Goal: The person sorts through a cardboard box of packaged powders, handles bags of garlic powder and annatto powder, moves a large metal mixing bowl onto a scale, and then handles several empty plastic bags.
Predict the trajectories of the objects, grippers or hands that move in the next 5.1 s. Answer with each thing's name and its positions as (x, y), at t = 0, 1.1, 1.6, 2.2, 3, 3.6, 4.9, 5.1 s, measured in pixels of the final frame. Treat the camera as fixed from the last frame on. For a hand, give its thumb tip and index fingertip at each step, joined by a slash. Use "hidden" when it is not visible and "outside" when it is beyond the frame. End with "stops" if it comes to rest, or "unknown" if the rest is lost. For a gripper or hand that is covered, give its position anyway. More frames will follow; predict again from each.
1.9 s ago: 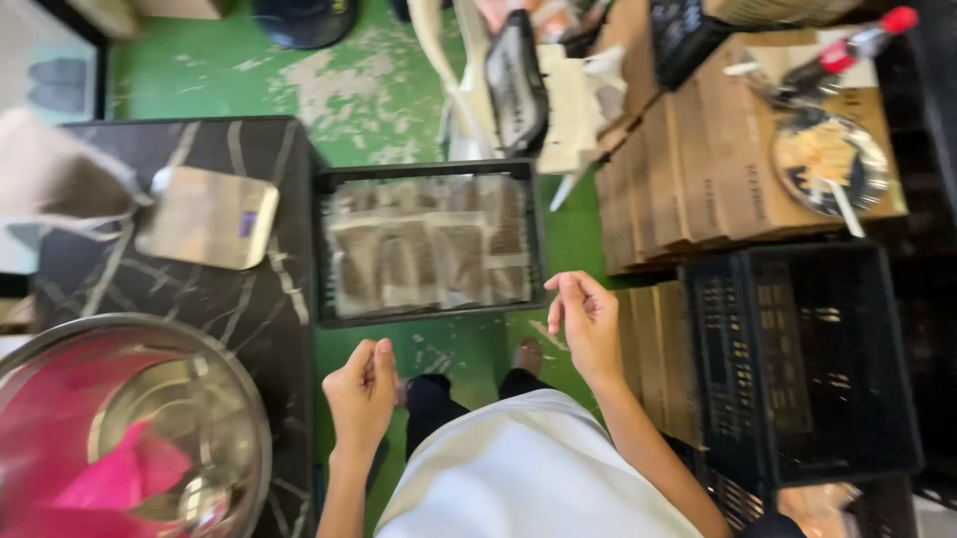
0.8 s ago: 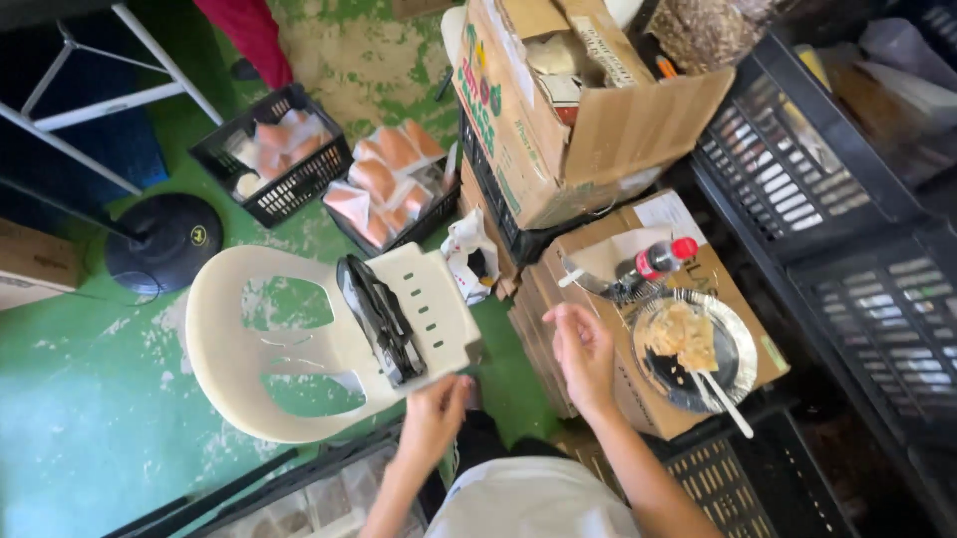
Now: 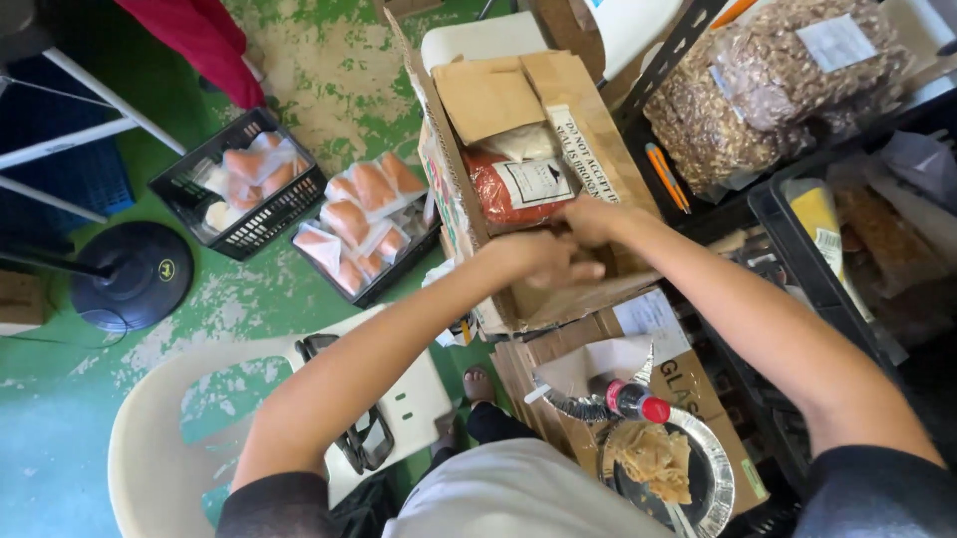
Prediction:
large cardboard box with flaps: (531, 179) (516, 220) (508, 212) (529, 204) (528, 195) (527, 201) (535, 192) (535, 192)
white garlic parmesan powder bag: (520, 142) (520, 142) (512, 149) (516, 131) (529, 171) (541, 203) (557, 266) (558, 263)
white garlic parmesan powder bag: hidden hidden hidden hidden (571, 138) (588, 167) hidden hidden
left hand: (607, 270)/(575, 263) (573, 368)/(562, 307) (564, 372)/(553, 319) (572, 376)/(554, 318) (571, 370)/(556, 319) (573, 366)/(553, 317) (523, 273)/(544, 254) (538, 274)/(547, 256)
right hand: (563, 235)/(557, 228) (629, 241)/(642, 192) (536, 140)/(535, 131) (530, 111)/(536, 84) (575, 184)/(565, 182) (578, 226)/(574, 227) (588, 235)/(572, 248) (583, 235)/(581, 238)

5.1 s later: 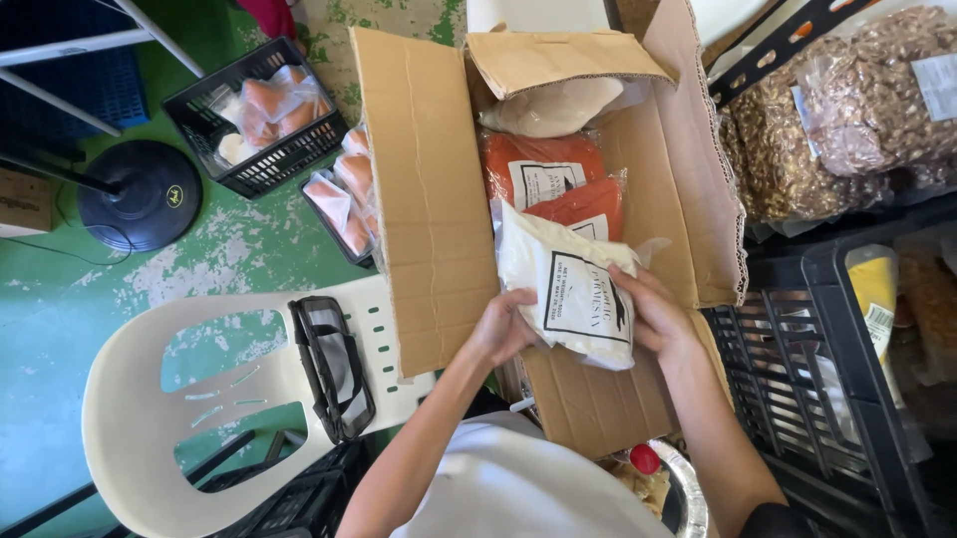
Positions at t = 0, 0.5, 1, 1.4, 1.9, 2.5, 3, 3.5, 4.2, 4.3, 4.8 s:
white garlic parmesan powder bag: (568, 288) (590, 265) (560, 241) (573, 284) (560, 267) (456, 268) (453, 273) (451, 279) (521, 229) (544, 208) (597, 254)
white garlic parmesan powder bag: hidden hidden hidden hidden hidden (583, 281) (573, 298) (537, 287) stops
orange annatto powder bag: (583, 214) (583, 214) (583, 214) (583, 214) (583, 214) (583, 214) (583, 214) (563, 235) (685, 156) (721, 151) (557, 209)
left hand: (544, 297)/(558, 275) (490, 266)/(504, 291) (577, 314)/(531, 210) (559, 288)/(532, 296) (547, 290)/(529, 292) (479, 293)/(444, 263) (478, 291)/(426, 264) (472, 291)/(414, 271) (531, 250)/(519, 222) (553, 253)/(539, 223) (478, 296)/(471, 260)
right hand: (602, 263)/(600, 261) (673, 205)/(672, 251) (554, 252)/(570, 259) (524, 288)/(562, 266) (602, 263)/(620, 310) (616, 199)/(605, 191) (610, 304)/(603, 294) (575, 259)/(559, 219) (683, 222)/(705, 251) (715, 226)/(731, 216) (546, 253)/(541, 231)

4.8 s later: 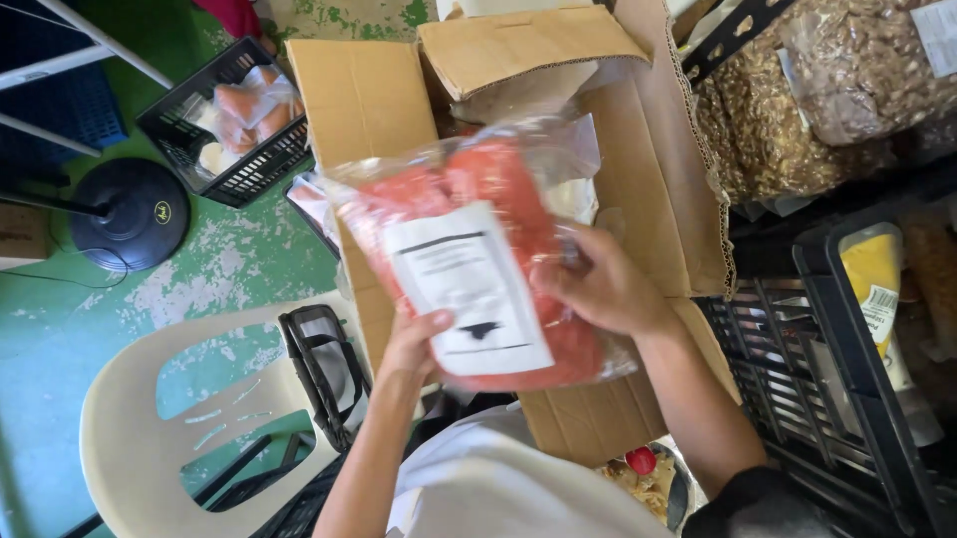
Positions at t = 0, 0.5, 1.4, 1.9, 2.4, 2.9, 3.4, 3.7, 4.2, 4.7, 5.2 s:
orange annatto powder bag: (471, 269) (319, 375) (259, 471) (204, 473) hidden hidden hidden hidden hidden hidden hidden
orange annatto powder bag: (507, 168) (511, 160) (508, 187) (402, 373) (420, 381) (421, 421) outside outside outside outside outside
left hand: (454, 310)/(445, 270) (311, 398)/(333, 368) (371, 379)/(367, 341) (387, 385)/(394, 368) (377, 390)/(384, 365) (381, 426)/(383, 381) outside/(291, 514) outside outside outside outside
right hand: (507, 272)/(503, 246) (486, 215)/(467, 174) (571, 185)/(566, 140) (482, 450)/(468, 438) (467, 361)/(472, 294) (443, 396)/(446, 319) (373, 497)/(376, 420) outside/(308, 510) outside outside outside

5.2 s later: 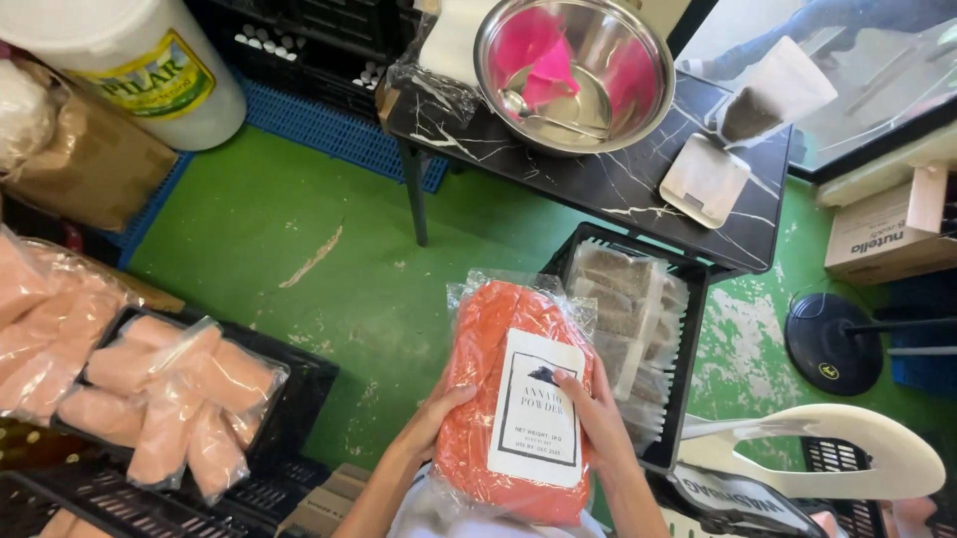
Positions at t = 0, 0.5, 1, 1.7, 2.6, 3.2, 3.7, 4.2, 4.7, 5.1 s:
orange annatto powder bag: hidden hidden (432, 281) (462, 116) hidden hidden hidden hidden hidden hidden
orange annatto powder bag: (516, 400) (438, 342) (384, 248) (410, 84) (464, 61) (468, 36) stops
large steel mixing bowl: (574, 72) (574, 72) (574, 72) (583, 97) (607, 92) (610, 87) stops
pink plastic funnel: (550, 70) (550, 70) (550, 70) (550, 70) (550, 70) (550, 70) (550, 70) (578, 71) outside outside
large metal spoon: (550, 118) (550, 118) (550, 118) (550, 118) (550, 118) (550, 118) (550, 118) (550, 118) (550, 118) (576, 143)
left hand: (477, 390)/(473, 352) (394, 327)/(406, 309) (337, 235)/(367, 233) (377, 57)/(395, 65) (436, 24)/outside (533, 55)/(537, 21) (555, 55)/(562, 15) (556, 36)/(563, 20) outside outside
right hand: (557, 375)/(578, 348) (460, 298)/(479, 277) (485, 148)/(483, 154) (599, 175)/(613, 170) (616, 167)/(620, 175) (619, 150)/(621, 164) (634, 107)/(650, 90) (589, 100)/(599, 72) (595, 49)/(603, 18) (596, 141)/(586, 139)

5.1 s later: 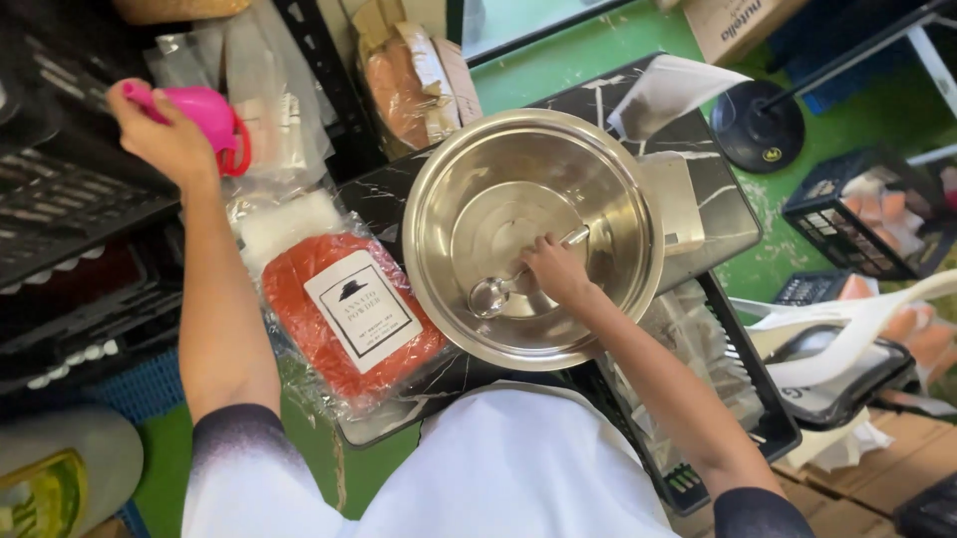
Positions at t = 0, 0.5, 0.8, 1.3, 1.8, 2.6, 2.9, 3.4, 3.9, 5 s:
large steel mixing bowl: (534, 239) (534, 239) (534, 239) (534, 239) (523, 237) (511, 191) (501, 196) (513, 224) (508, 224) (504, 243)
large metal spoon: (520, 275) (527, 273) (604, 209) (707, 176) (693, 165) (699, 177) stops
left hand: (152, 102)/(141, 85) (155, 115)/(74, 65) (228, 167)/(173, 146) (365, 276)/(338, 255) (426, 264)/(397, 249) (413, 226)/(412, 246) (406, 214)/(393, 195) (413, 242)/(389, 227) (411, 251)/(392, 232) (419, 243)/(404, 232)
right hand: (539, 261)/(523, 260) (531, 266)/(531, 259) (641, 237)/(634, 218) (715, 209)/(716, 194) (708, 192)/(713, 176) (604, 225)/(607, 224) (619, 224)/(623, 232) (635, 222)/(631, 223) (635, 220)/(633, 214) (637, 248)/(643, 233)

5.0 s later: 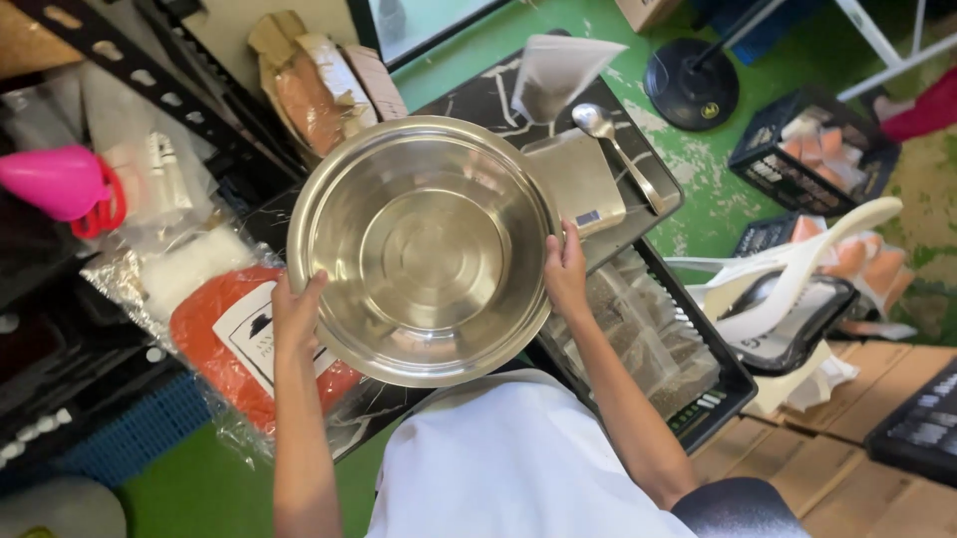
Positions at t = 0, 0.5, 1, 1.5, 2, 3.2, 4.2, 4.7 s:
orange annatto powder bag: (254, 344) (254, 344) (254, 344) (254, 344) (254, 344) (277, 340) (114, 336) (165, 298)
left hand: (327, 268)/(313, 258) (337, 272)/(321, 265) (337, 271)/(321, 262) (218, 315)/(207, 308) (178, 343)/(174, 332) (154, 299)/(168, 298) outside/(26, 355) (38, 295)/(67, 295)
right hand: (555, 235)/(562, 218) (556, 246)/(561, 226) (556, 244)/(562, 226) (488, 213)/(499, 174) (244, 280)/(214, 246) (223, 264)/(217, 271) (90, 297)/(129, 300) (186, 246)/(184, 247)

